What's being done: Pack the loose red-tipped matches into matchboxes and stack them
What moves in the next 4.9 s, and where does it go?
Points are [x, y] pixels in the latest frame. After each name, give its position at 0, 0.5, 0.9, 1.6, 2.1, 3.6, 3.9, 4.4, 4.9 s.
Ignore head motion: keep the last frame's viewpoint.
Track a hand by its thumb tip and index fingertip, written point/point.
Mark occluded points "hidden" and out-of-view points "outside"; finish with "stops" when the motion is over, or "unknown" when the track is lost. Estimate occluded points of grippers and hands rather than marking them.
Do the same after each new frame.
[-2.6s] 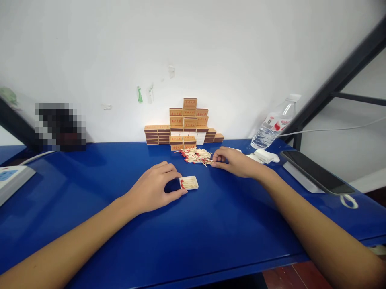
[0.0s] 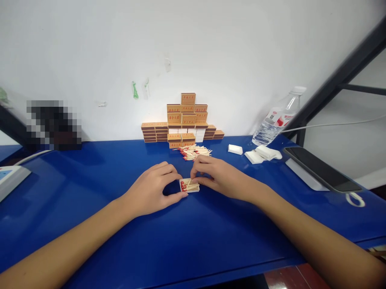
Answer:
right hand: [194, 179]/[192, 182] [194, 181]/[194, 183] [192, 183]/[192, 185] [192, 186]/[193, 185] [196, 184]/[196, 184] [210, 160]/[213, 160] [209, 163]/[215, 166] [215, 164]/[219, 164] [215, 163]/[219, 166]

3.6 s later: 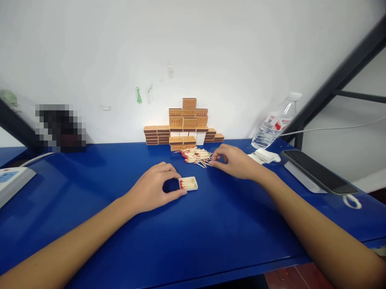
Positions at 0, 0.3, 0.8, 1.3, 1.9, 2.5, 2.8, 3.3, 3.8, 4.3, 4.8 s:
small bunch of red-tipped matches: [206, 162] [206, 165] [211, 165] [210, 166] [192, 181] hidden hidden hidden hidden hidden hidden
right hand: [210, 162]/[213, 163] [209, 166]/[215, 168] [215, 166]/[219, 167] [215, 165]/[219, 168] [200, 179]/[200, 183] [201, 179]/[204, 182] [196, 182]/[198, 184] [208, 161]/[208, 165] [199, 165]/[204, 169] [199, 171]/[202, 175] [200, 166]/[202, 170]

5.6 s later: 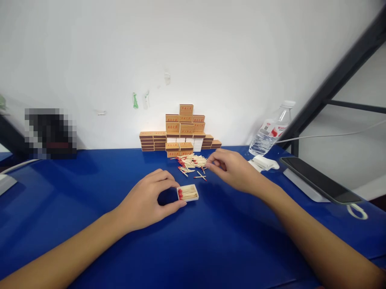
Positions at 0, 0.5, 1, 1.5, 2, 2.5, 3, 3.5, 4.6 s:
pair of red-tipped matches: [200, 177] [197, 176] [200, 176] [198, 179] [199, 180] [187, 193] hidden hidden hidden
red-tipped match: hidden hidden hidden hidden hidden hidden [183, 171] [182, 169] [185, 185]
right hand: [205, 166]/[209, 172] [200, 173]/[202, 177] [203, 164]/[198, 166] [201, 177]/[203, 178] [202, 176]/[205, 180] [189, 188]/[189, 191] [189, 191]/[190, 194] [183, 171]/[191, 171] [189, 186]/[188, 187]

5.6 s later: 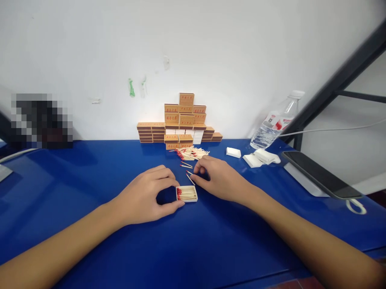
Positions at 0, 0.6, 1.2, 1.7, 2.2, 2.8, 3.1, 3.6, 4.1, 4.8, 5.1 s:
white matchbox tray with matches: [186, 194] [183, 187] [186, 188] [184, 190] [184, 189] [184, 189] [186, 191] [180, 183] [182, 185] [186, 190] [177, 178]
red-tipped match: [189, 172] [189, 172] [189, 172] [189, 172] [184, 176] [182, 187] hidden hidden hidden hidden hidden
red-tipped match: [186, 167] [186, 167] [186, 167] [186, 167] [186, 167] [186, 167] [185, 167] [180, 179] hidden hidden hidden
left hand: [182, 202]/[183, 191] [180, 194]/[179, 184] [182, 196]/[181, 186] [181, 197]/[181, 187] [181, 197]/[180, 186] [181, 197]/[179, 186] [181, 198]/[180, 188] [179, 190]/[176, 181] [180, 193]/[178, 183] [182, 197]/[180, 187] [176, 184]/[172, 176]
right hand: [191, 177]/[196, 176] [194, 174]/[196, 178] [191, 172]/[192, 176] [188, 183]/[188, 186] [191, 175]/[193, 176] [188, 178]/[189, 180] [190, 169]/[190, 169] [186, 175]/[186, 177] [187, 179]/[186, 181] [190, 166]/[193, 167] [188, 165]/[190, 169]

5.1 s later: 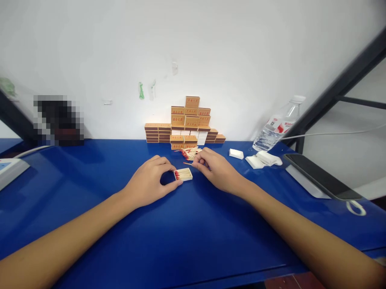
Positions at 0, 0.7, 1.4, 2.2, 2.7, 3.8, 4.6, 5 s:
white matchbox tray with matches: [183, 175] [191, 179] [188, 182] [187, 180] [190, 184] [187, 180] stops
red-tipped match: hidden [207, 163] [208, 163] [188, 178] hidden hidden hidden hidden
red-tipped match: hidden hidden hidden hidden [203, 161] [189, 177] hidden hidden
left hand: [182, 181]/[178, 173] [187, 186]/[185, 177] [186, 188]/[184, 179] [185, 187]/[183, 177] [187, 191]/[186, 181] [185, 187]/[184, 176] [185, 186]/[183, 176] [184, 184]/[181, 176]
right hand: [194, 164]/[195, 167] [208, 156]/[209, 160] [213, 161]/[213, 165] [195, 178]/[195, 181] [207, 164]/[213, 166] [198, 179]/[199, 183] [198, 175]/[197, 178] [232, 139]/[231, 141]

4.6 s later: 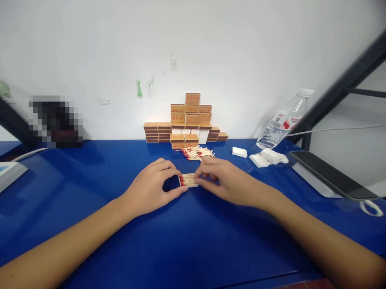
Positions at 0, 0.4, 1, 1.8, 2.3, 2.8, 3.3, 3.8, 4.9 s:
white matchbox tray with matches: [188, 181] [187, 179] [181, 165] [181, 161] hidden hidden hidden hidden hidden
brown matchbox sleeve: [215, 128] [215, 128] [226, 123] [197, 159] [185, 160] [167, 134] [159, 119] [162, 121] [163, 119]
empty white matchbox tray: [239, 152] [239, 152] [239, 152] [239, 152] [239, 152] [239, 152] [239, 152] [239, 152] [191, 185]
left hand: [186, 187]/[184, 177] [185, 185]/[182, 177] [180, 173]/[175, 165] [178, 171]/[177, 157] [179, 170]/[179, 154] [163, 141]/[162, 129] [158, 124]/[154, 124] [160, 124]/[157, 119] [187, 192]/[186, 180]
right hand: [200, 175]/[199, 179] [234, 137]/[234, 139] [227, 121]/[230, 131] [200, 154]/[209, 166] [187, 169]/[186, 144] [190, 165]/[195, 141] [218, 140]/[218, 148] [252, 129]/[251, 134] [211, 159]/[209, 156]

